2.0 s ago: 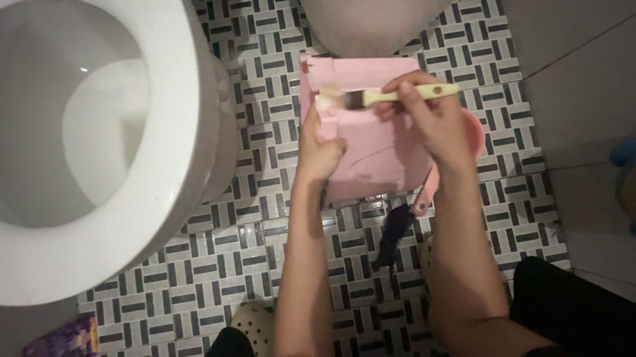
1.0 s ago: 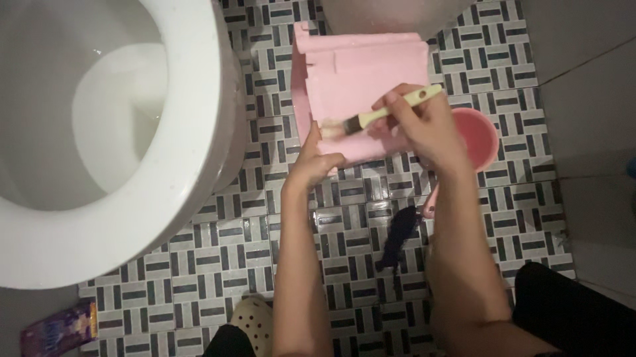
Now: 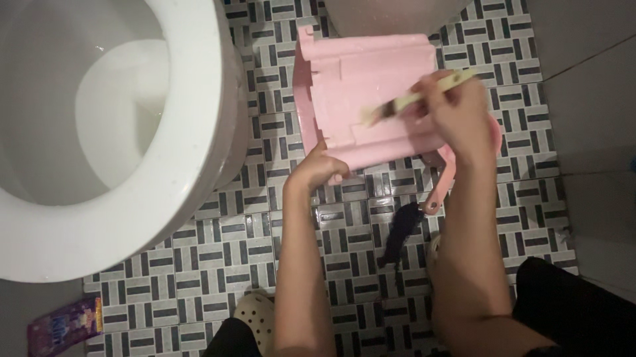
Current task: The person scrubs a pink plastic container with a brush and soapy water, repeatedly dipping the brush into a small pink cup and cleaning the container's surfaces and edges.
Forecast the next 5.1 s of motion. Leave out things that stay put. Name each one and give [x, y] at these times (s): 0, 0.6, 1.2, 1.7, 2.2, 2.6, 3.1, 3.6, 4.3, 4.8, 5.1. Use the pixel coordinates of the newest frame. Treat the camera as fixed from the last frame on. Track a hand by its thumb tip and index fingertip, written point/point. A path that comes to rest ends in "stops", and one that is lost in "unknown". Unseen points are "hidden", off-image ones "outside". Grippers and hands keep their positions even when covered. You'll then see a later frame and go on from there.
brush with pale yellow handle: [413, 98] [468, 105] [450, 102] [378, 122] [380, 113] [373, 115] [373, 103] [390, 86] [385, 85] [442, 73] [457, 72]
left hand: [344, 172]/[335, 144] [352, 168]/[342, 132] [350, 172]/[330, 137] [353, 175]/[350, 152] [350, 176]/[349, 150] [351, 177]/[351, 155] [352, 175]/[352, 149] [351, 175]/[347, 144] [354, 177]/[348, 149] [329, 125]/[330, 135] [340, 141]/[323, 104]
right hand: [426, 82]/[416, 90] [461, 100]/[466, 108] [460, 88]/[444, 98] [389, 100]/[379, 110] [382, 99]/[375, 109] [379, 92]/[369, 102] [381, 87]/[370, 90] [391, 80]/[382, 82] [393, 74]/[382, 77] [441, 66]/[433, 68] [458, 61]/[448, 66]

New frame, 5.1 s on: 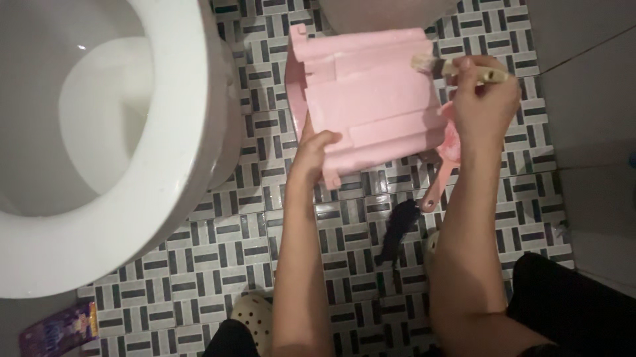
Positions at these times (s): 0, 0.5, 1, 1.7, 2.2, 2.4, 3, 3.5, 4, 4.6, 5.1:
pink plastic bin: [364, 99] [356, 97] [349, 100] [350, 99] [349, 98] [349, 96] [350, 96] [349, 96] [348, 97] [349, 100] [353, 116]
brush with pale yellow handle: [457, 69] [457, 64] [449, 65] [349, 108] [331, 114] [332, 104] [330, 112] [324, 117] [420, 109] [393, 98] [383, 83]
left hand: [337, 139]/[320, 101] [332, 146]/[319, 102] [327, 146]/[318, 106] [327, 144]/[324, 110] [330, 148]/[327, 112] [330, 146]/[326, 114] [331, 147]/[327, 115] [331, 147]/[326, 115] [329, 147]/[323, 115] [332, 153]/[329, 118] [324, 136]/[316, 91]
right hand: [458, 59]/[448, 63] [465, 55]/[450, 57] [454, 61]/[443, 55] [346, 107]/[333, 105] [317, 132]/[311, 118] [332, 118]/[323, 106] [337, 121]/[324, 112] [332, 128]/[319, 118] [424, 100]/[420, 101] [397, 93]/[393, 92] [382, 80]/[375, 77]

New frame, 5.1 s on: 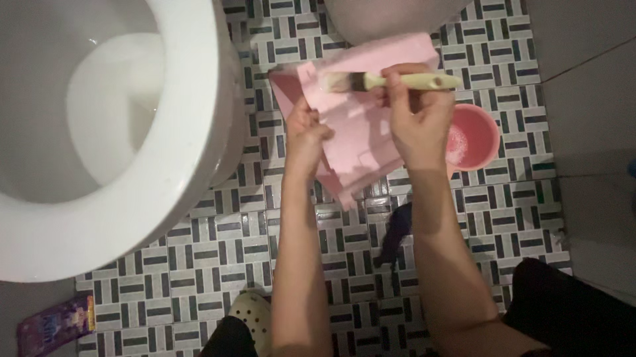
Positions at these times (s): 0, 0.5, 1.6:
pink plastic bin: [358, 115] [360, 130] [351, 93]
brush with pale yellow handle: [390, 81] [398, 91] [366, 111]
left hand: [329, 134]/[322, 89] [301, 105]/[336, 100] [283, 117]/[323, 119]
right hand: [389, 78]/[382, 76] [407, 76]/[395, 85] [375, 96]/[363, 102]

